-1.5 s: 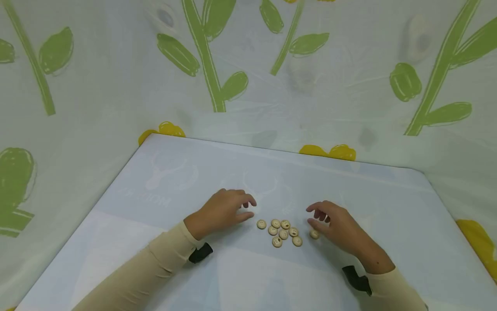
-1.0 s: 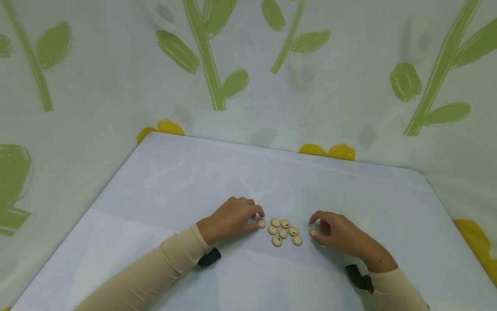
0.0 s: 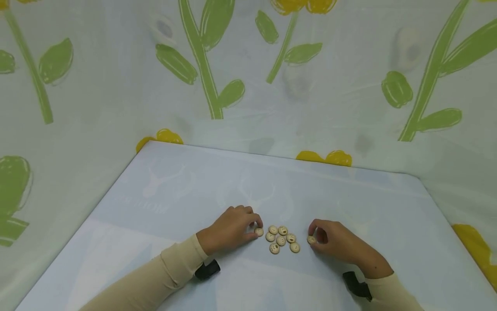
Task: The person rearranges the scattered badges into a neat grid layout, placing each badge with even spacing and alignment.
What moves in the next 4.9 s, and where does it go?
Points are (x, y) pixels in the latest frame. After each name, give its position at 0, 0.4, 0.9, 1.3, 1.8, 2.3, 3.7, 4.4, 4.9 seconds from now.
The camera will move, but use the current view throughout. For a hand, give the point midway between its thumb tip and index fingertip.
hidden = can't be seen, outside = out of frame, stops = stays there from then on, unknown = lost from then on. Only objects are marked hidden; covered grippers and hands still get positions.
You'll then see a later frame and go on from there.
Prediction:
round wooden badge: (311, 240) (311, 241) (309, 237) (302, 227) (294, 216) (288, 210) stops
right hand: (309, 242) (309, 243) (307, 239) (300, 230) (292, 218) (287, 212) (287, 214) stops

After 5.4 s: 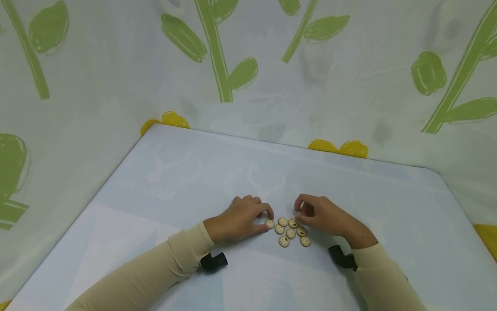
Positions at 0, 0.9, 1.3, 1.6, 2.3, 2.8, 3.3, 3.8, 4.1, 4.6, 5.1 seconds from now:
round wooden badge with dark spot: (293, 223) (293, 222) (293, 223) (293, 223) (294, 223) (298, 218) (304, 212) (309, 209) stops
right hand: (295, 217) (291, 225) (291, 225) (291, 227) (292, 226) (296, 221) (302, 214) (307, 211) (310, 211) stops

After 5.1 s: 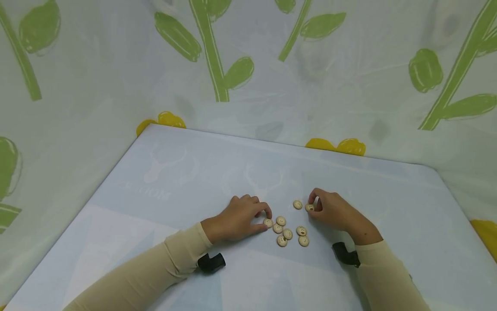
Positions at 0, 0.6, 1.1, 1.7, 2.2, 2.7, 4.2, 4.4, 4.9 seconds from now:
right hand: (308, 209) (309, 210) (309, 211) (310, 213) (310, 217) (304, 225) (299, 233) stops

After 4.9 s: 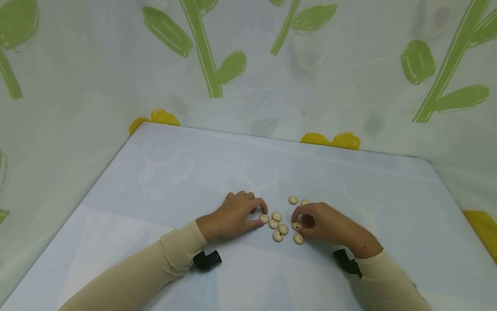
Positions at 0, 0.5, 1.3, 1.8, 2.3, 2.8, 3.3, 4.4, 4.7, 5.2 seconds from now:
round wooden badge with dark spot: (297, 226) (300, 221) (310, 210) (316, 206) (318, 205) (319, 205) (318, 206) hidden hidden (318, 206)
right hand: (295, 229) (298, 224) (309, 213) (315, 209) (317, 209) (316, 209) (317, 208) (306, 213) (298, 218) (287, 228)

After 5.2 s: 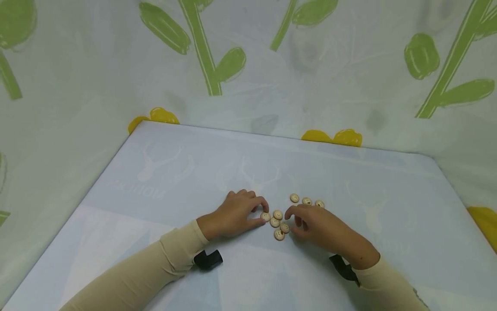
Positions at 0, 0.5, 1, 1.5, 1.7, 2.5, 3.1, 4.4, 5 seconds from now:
round wooden badge: (285, 228) (285, 228) (284, 228) (285, 227) (285, 228) (292, 218) (292, 212) stops
right hand: (288, 227) (285, 230) (284, 232) (283, 233) (283, 233) (289, 222) (290, 217) (292, 212) (299, 224)

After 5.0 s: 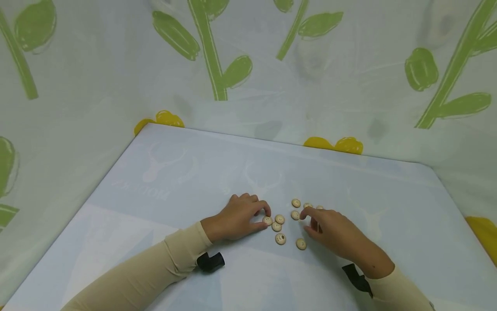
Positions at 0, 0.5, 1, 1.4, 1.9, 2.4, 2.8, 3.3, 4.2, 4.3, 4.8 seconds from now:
round wooden badge: (301, 244) (301, 244) (301, 244) (301, 244) (300, 243) (301, 243) (302, 239) (305, 232) (307, 223) stops
right hand: (301, 228) (300, 239) (299, 244) (300, 247) (300, 247) (299, 247) (300, 242) (304, 237) (306, 227) (306, 226) (305, 223)

